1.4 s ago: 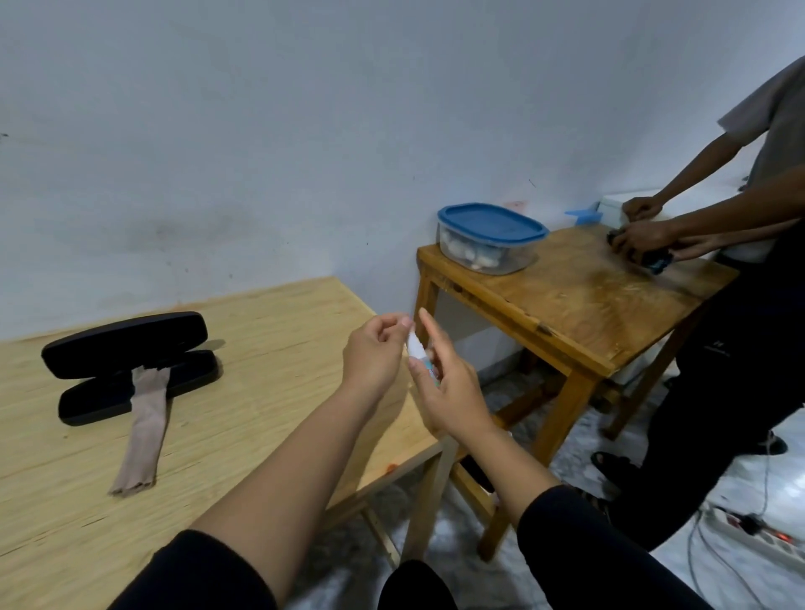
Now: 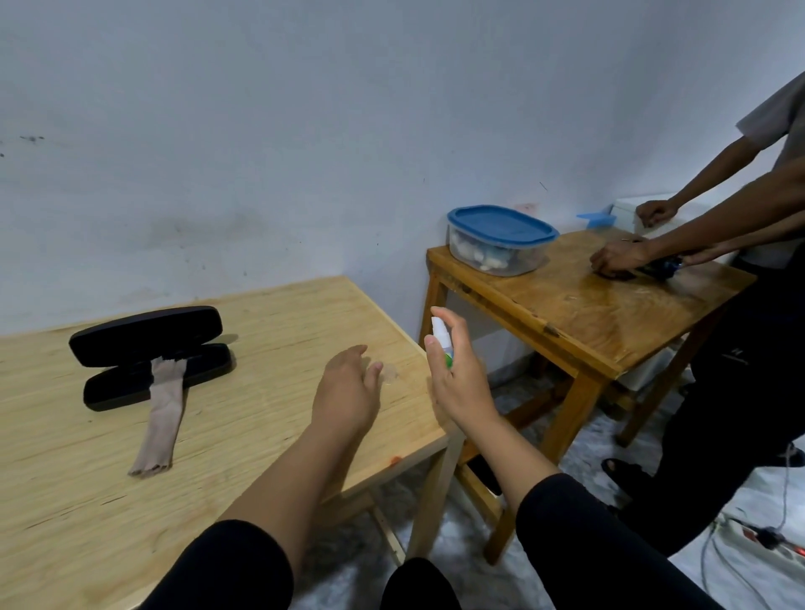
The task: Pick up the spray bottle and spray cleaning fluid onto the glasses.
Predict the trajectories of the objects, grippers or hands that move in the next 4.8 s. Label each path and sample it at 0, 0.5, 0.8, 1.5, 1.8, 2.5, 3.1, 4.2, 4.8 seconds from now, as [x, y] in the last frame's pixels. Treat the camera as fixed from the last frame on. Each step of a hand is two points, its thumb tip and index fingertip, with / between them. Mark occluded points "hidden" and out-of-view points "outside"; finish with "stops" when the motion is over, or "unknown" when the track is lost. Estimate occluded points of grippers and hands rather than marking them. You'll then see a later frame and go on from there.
small white spray bottle with green label: [443, 343] [389, 304] [282, 284] outside outside outside outside outside outside
left hand: [377, 358]/[363, 341] [296, 319]/[271, 302] [173, 298]/[147, 283] outside outside outside outside outside outside
right hand: [428, 333]/[429, 308] [380, 297]/[377, 269] [274, 277]/[268, 247] outside outside outside outside outside [30, 356]/[19, 345]

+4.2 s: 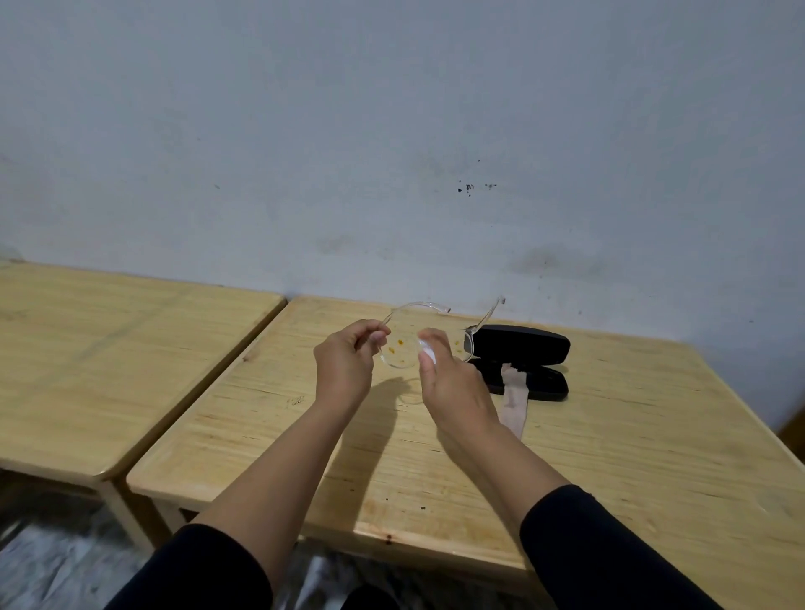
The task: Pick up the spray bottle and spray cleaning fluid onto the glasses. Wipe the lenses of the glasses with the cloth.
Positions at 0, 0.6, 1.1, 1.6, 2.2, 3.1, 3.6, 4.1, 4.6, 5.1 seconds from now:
small white spray bottle with green label: [430, 358] [470, 366] [427, 367] [455, 370] [723, 397] outside stops
clear-framed glasses: [425, 345] [411, 317] [421, 316] [412, 314] [532, 329] [624, 362] [620, 345] [533, 326] [395, 328] [392, 336]
beige cleaning cloth: [514, 401] [514, 401] [514, 401] [514, 401] [514, 401] [514, 401] [514, 401] [514, 401] [514, 401] [507, 432]
left hand: [375, 331]/[389, 331] [352, 316]/[364, 313] [365, 309]/[376, 309] [356, 309]/[369, 305] [478, 317]/[492, 315] [581, 346]/[592, 344] [564, 326]/[576, 325] [476, 311]/[489, 310] [345, 323]/[357, 318] [349, 331]/[358, 327]
right hand: [421, 351]/[422, 329] [473, 339]/[466, 329] [426, 341]/[419, 331] [456, 358]/[451, 332] [733, 376]/[749, 341] outside outside [669, 403]/[677, 375] [514, 378]/[513, 364] [497, 375]/[495, 379]

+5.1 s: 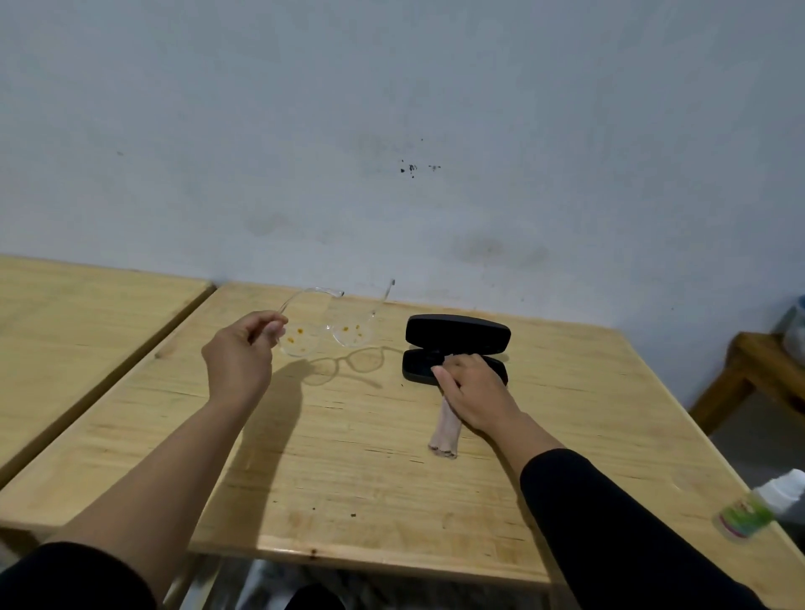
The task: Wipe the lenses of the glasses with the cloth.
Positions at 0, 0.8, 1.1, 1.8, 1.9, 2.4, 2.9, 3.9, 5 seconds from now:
clear-framed glasses: [324, 328] [347, 342] [372, 351] [458, 375] [458, 375] [461, 374] [469, 375] [491, 369] [478, 379]
beige cleaning cloth: [447, 425] [446, 433] [445, 394] [492, 372] [490, 373] [494, 371] [491, 374] [503, 371] [511, 384]
left hand: [275, 323]/[285, 319] [299, 331]/[308, 328] [324, 340]/[334, 338] [406, 359]/[417, 361] [404, 359]/[417, 361] [409, 360]/[422, 361] [416, 361]/[432, 365] [438, 352]/[453, 355] [423, 368]/[438, 377]
right hand: [438, 366]/[436, 370] [444, 413]/[444, 409] [457, 388]/[454, 398] [492, 361]/[495, 357] [495, 362]/[494, 352] [500, 364]/[507, 362] [500, 362]/[500, 357] [523, 370]/[517, 352] [533, 388]/[527, 369]

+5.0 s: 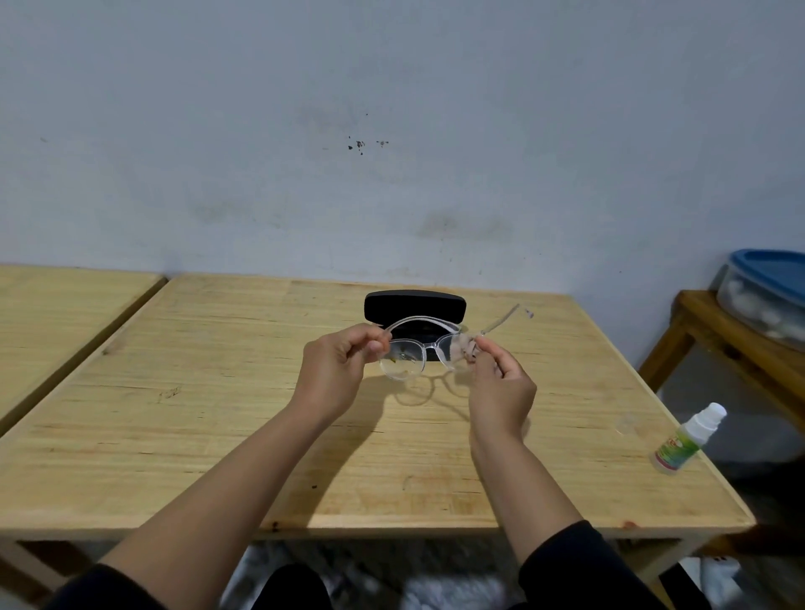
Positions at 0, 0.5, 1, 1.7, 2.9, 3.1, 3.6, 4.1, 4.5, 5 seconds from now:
clear-framed glasses: [430, 347] [432, 337] [409, 340] [427, 337] [416, 332] [428, 328] [416, 327] [399, 313] [416, 308] [434, 310]
beige cleaning cloth: [463, 350] [453, 334] [419, 357] [452, 329] [448, 335] [440, 321] [433, 344] [439, 340] [403, 321] [396, 320]
left hand: [376, 341]/[391, 348] [375, 336]/[390, 331] [351, 328]/[371, 319] [353, 339]/[381, 331] [349, 327]/[371, 323] [361, 335]/[383, 326] [349, 318]/[367, 314] [342, 316]/[354, 309] [373, 328]/[380, 319] [384, 332]/[397, 321]
right hand: [484, 352]/[477, 335] [469, 332]/[471, 319] [428, 353]/[420, 344] [465, 332]/[464, 321] [467, 332]/[459, 322] [458, 322]/[453, 309] [439, 336]/[427, 334] [453, 340]/[445, 332] [419, 326]/[414, 315] [405, 326]/[400, 314]

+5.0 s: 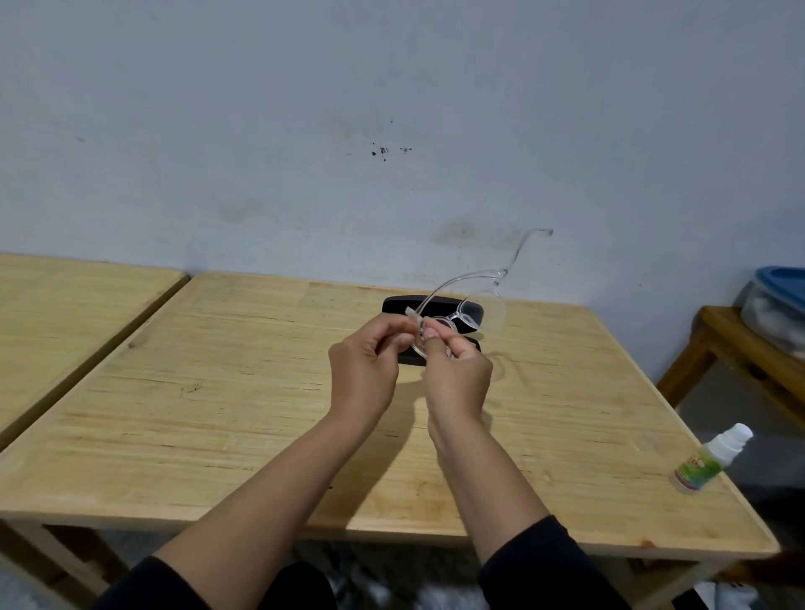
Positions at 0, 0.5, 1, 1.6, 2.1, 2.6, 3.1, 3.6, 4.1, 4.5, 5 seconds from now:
clear-framed glasses: [454, 317] [443, 313] [478, 316] [458, 314] [466, 316] [468, 321] [429, 320] [369, 294] [186, 359] [173, 373] [184, 375]
beige cleaning cloth: [416, 326] [401, 347] [430, 331] [410, 341] [431, 336] [422, 332] [396, 350] [408, 352] [380, 373] [369, 384] [362, 380]
left hand: [404, 337]/[417, 327] [381, 321]/[397, 319] [409, 335]/[425, 335] [389, 325]/[403, 316] [400, 341]/[415, 338] [404, 336]/[420, 327] [368, 323]/[380, 317] [309, 310]/[312, 301] [115, 379]/[124, 363] [102, 402]/[116, 380] [99, 409]/[117, 374]
right hand: [424, 332]/[420, 320] [415, 341]/[402, 338] [442, 325]/[438, 312] [414, 339]/[402, 332] [453, 338]/[446, 322] [425, 338]/[416, 326] [409, 354]/[402, 342] [413, 355]/[410, 346] [386, 376]/[385, 367] [371, 389]/[371, 377] [366, 382]/[365, 372]

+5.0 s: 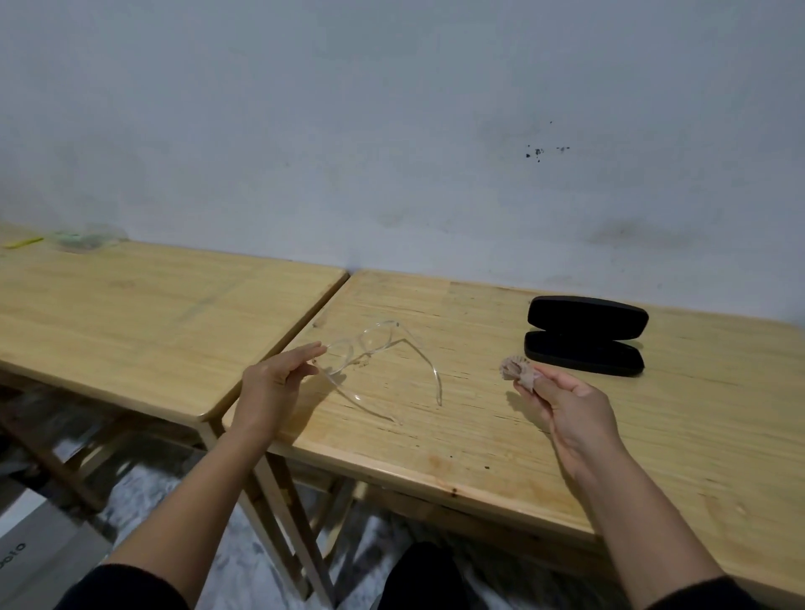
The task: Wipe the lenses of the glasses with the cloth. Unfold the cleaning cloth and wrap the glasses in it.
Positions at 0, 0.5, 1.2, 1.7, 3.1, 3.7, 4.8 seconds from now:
beige cleaning cloth: [519, 371] [554, 370] [589, 390] [620, 340] [646, 353] [646, 302] [609, 453]
left hand: [307, 369]/[320, 343] [539, 378]/[535, 344] [601, 348]/[594, 352] [595, 297]/[597, 292] [595, 307]/[592, 309] [577, 256]/[580, 259] [586, 417]/[579, 409]
right hand: [524, 373]/[523, 363] [565, 372]/[559, 360] [590, 360]/[589, 355] [667, 307]/[665, 309] [715, 320]/[713, 318] [748, 286]/[745, 281] [652, 420]/[644, 391]

